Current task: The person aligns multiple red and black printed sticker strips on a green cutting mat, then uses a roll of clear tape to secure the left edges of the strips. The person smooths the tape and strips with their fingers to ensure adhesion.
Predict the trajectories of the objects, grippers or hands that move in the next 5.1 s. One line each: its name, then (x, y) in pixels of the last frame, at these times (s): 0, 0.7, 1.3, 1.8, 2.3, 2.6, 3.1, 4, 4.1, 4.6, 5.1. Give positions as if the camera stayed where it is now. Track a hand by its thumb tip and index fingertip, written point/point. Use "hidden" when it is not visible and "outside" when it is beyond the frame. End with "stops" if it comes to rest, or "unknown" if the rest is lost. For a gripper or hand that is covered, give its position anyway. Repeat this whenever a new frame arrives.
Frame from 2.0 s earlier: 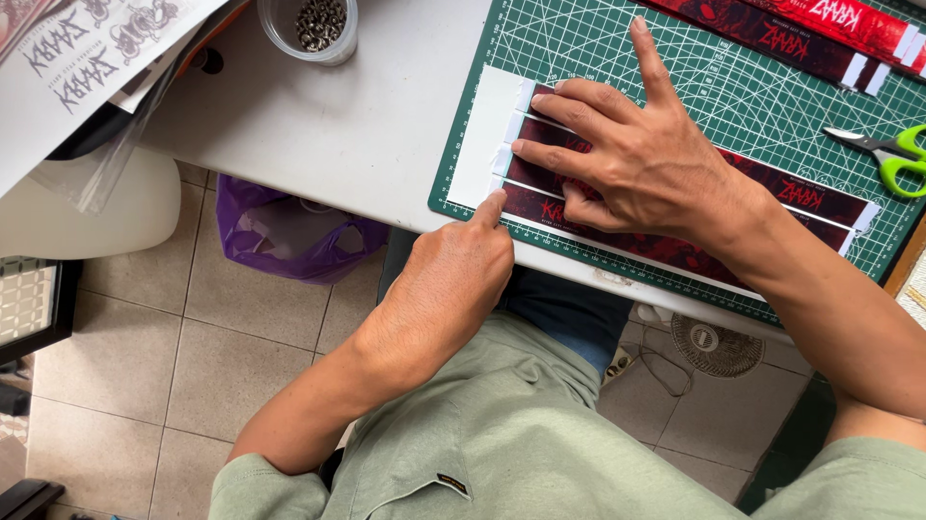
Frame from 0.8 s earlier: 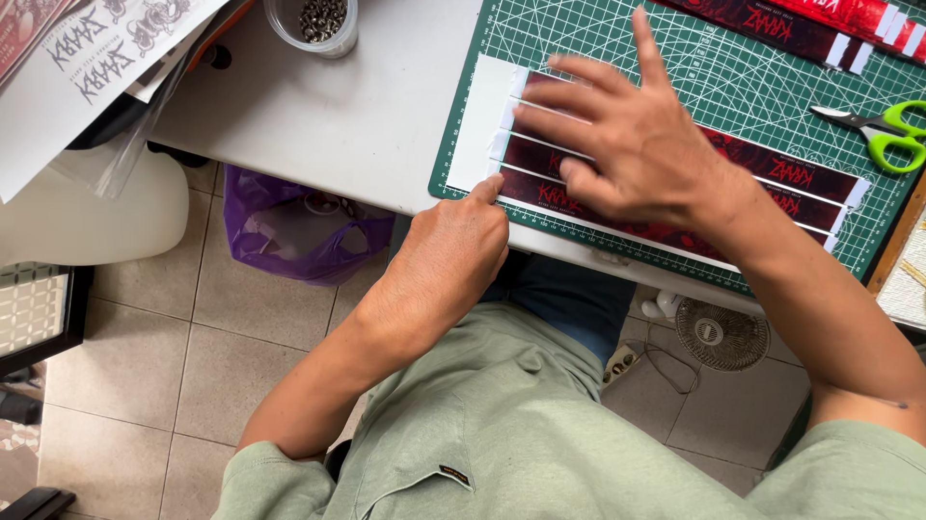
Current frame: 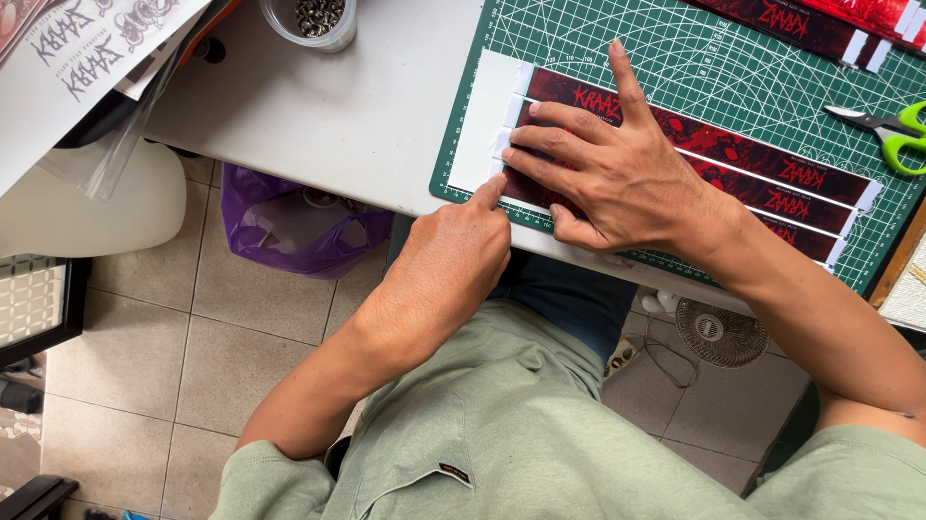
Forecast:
left hand: (487, 247)/(477, 239) (490, 248)/(475, 241) (492, 247)/(472, 254) (494, 244)/(472, 253) (494, 246)/(477, 247) (497, 242)/(475, 246) (496, 239)/(473, 247) (497, 237)/(468, 253) (499, 233)/(470, 250) (505, 239)/(478, 236) (511, 237)/(482, 219)
right hand: (550, 204)/(513, 154) (550, 205)/(509, 168) (568, 205)/(511, 160) (584, 158)/(536, 102) (561, 159)/(544, 114) (561, 154)/(544, 114) (556, 145)/(538, 103) (545, 203)/(513, 164) (543, 204)/(511, 165) (527, 214)/(510, 168) (526, 214)/(511, 169)

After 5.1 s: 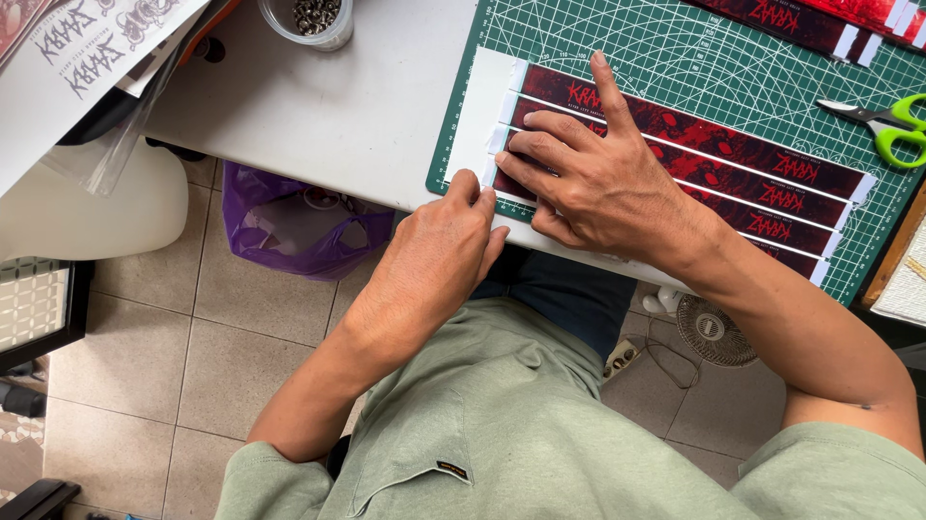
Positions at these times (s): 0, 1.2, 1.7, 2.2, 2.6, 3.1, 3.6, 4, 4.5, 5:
green-handled scissors: (880, 123) (880, 123) (880, 123) (880, 123) (880, 123) (889, 132) (798, 217) (617, 244) (560, 225) (552, 221)
thin greenish roll of clear tape: hidden hidden hidden hidden (444, 263) (458, 263) (463, 260) (467, 259) stops
left hand: (505, 228)/(477, 211) (530, 201)/(503, 201) (530, 203)/(503, 201) (516, 238)/(490, 220) (506, 239)/(480, 227) (493, 224)/(479, 221) stops
right hand: (520, 206)/(505, 161) (555, 172)/(519, 124) (555, 169)/(517, 124) (545, 195)/(525, 162) (802, 125)/(782, 107) (896, 146)/(905, 107) (786, 250)/(774, 207) (614, 281)/(622, 232) (576, 247)/(567, 221) (576, 238)/(560, 220)

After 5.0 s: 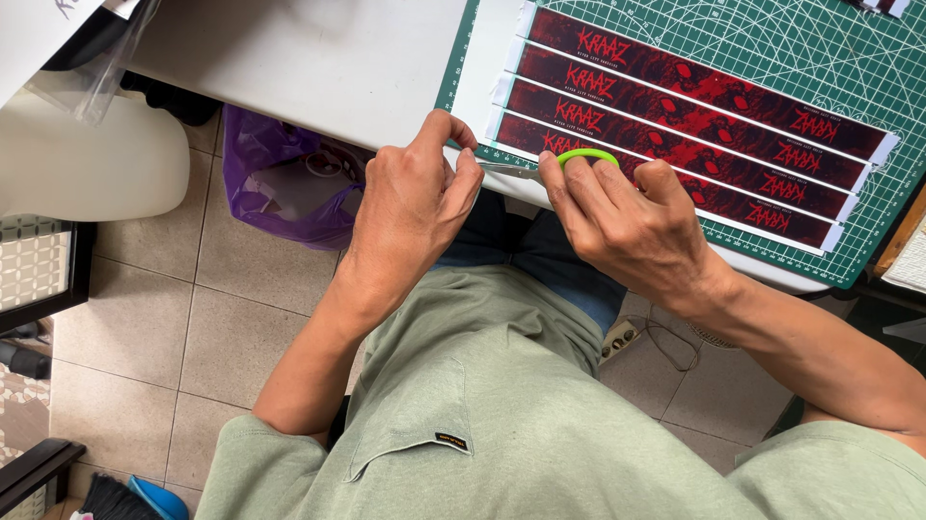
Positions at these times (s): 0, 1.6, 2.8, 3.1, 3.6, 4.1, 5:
thin greenish roll of clear tape: (459, 202) (295, 50) stops
left hand: (476, 152)/(465, 151) (407, 111)/(387, 80) (494, 165)/(479, 50) (494, 165)/(479, 50) (497, 163)/(479, 51) (499, 159)/(480, 48) (491, 164)/(477, 49)

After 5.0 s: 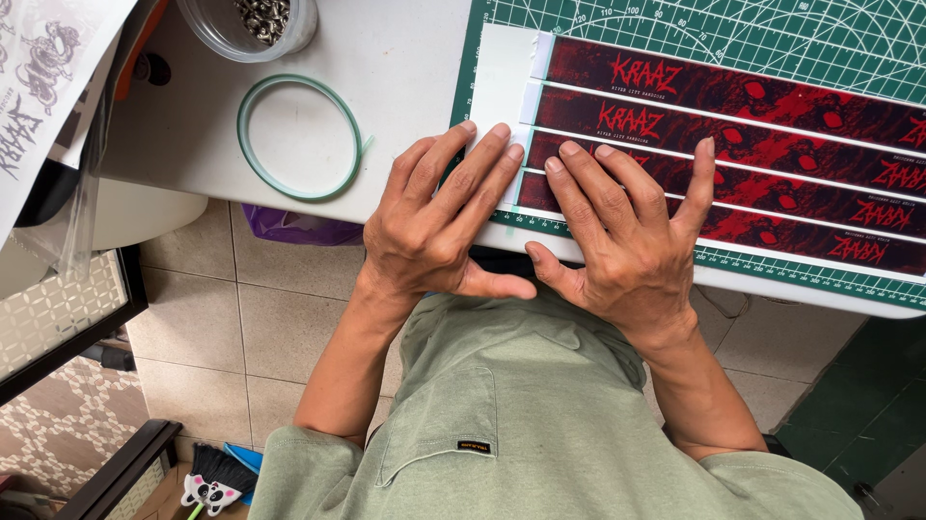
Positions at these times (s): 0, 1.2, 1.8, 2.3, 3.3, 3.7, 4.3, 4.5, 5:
left hand: (543, 296)/(513, 150) (531, 324)/(506, 189) (535, 334)/(511, 185) (536, 331)/(510, 186) (537, 325)/(504, 190) (539, 326)/(506, 194) (541, 348)/(509, 203) (540, 344)/(499, 204) (540, 341)/(497, 197)
right hand: (514, 240)/(551, 173) (514, 247)/(539, 193) (518, 263)/(542, 206) (516, 265)/(542, 204) (510, 274)/(527, 208) (511, 277)/(524, 215) (551, 257)/(559, 178) (542, 224)/(555, 142) (534, 215)/(542, 149)

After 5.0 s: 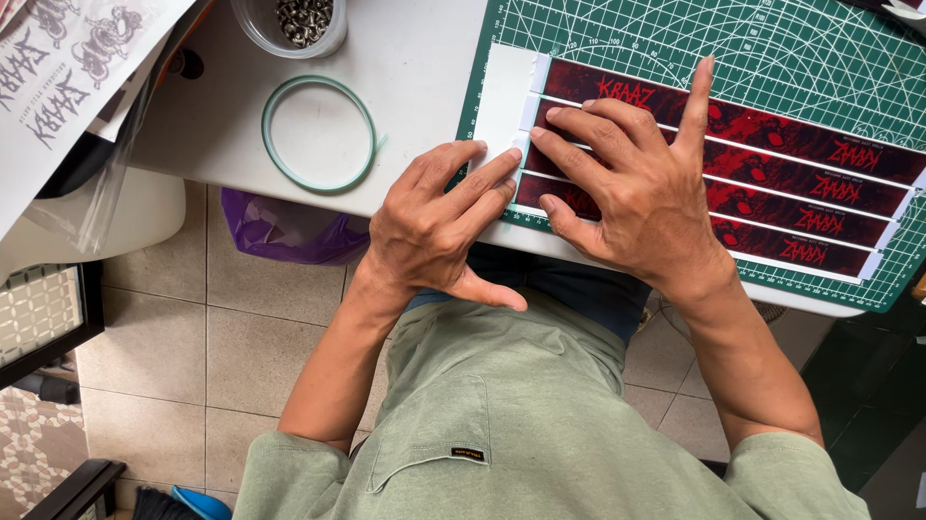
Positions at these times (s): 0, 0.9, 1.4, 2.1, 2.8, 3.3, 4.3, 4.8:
left hand: (537, 310)/(497, 182) (521, 150)/(525, 112) (523, 136)/(531, 85) (526, 129)/(528, 81) (522, 141)/(531, 90) (518, 157)/(525, 93) (515, 156)/(526, 91) (507, 182)/(526, 98)
right hand: (529, 201)/(537, 142) (550, 191)/(540, 145) (564, 184)/(547, 134) (567, 136)/(543, 86) (569, 134)/(559, 106) (536, 132)/(555, 120) (537, 130)/(559, 122) (535, 167)/(537, 149)

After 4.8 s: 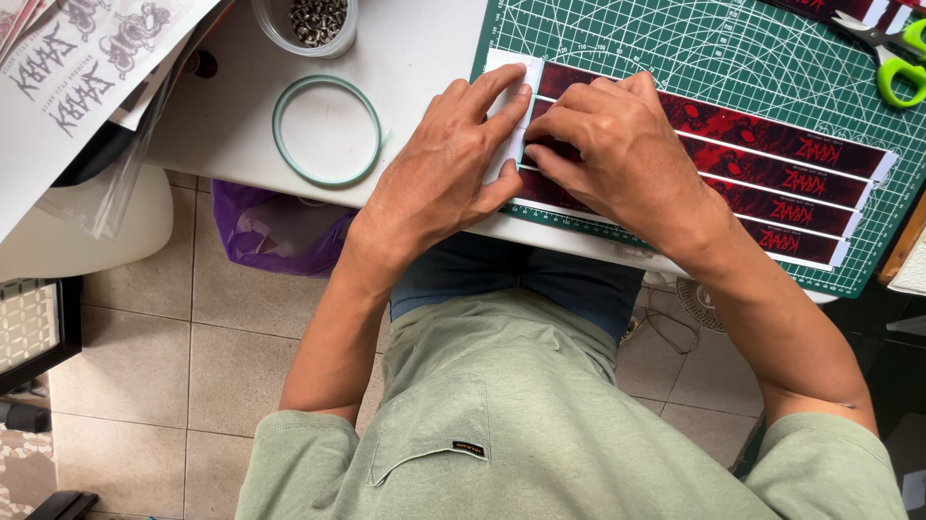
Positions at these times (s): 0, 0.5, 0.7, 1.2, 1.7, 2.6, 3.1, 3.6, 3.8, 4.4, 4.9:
left hand: (507, 168)/(523, 89) (508, 180)/(527, 87) (509, 178)/(526, 85) (514, 178)/(529, 87) (514, 179)/(530, 86) (509, 179)/(528, 90) (524, 169)/(521, 80) (543, 170)/(530, 70) (543, 171)/(529, 72) (545, 179)/(537, 76) (552, 182)/(546, 106)
right hand: (532, 154)/(534, 137) (522, 156)/(543, 136) (521, 155)/(542, 133) (525, 159)/(544, 138) (519, 199)/(538, 185) (568, 103)/(566, 74) (582, 102)/(570, 57) (593, 105)/(586, 67) (579, 98)/(567, 60) (568, 101)/(563, 67) (821, 138)/(806, 95)

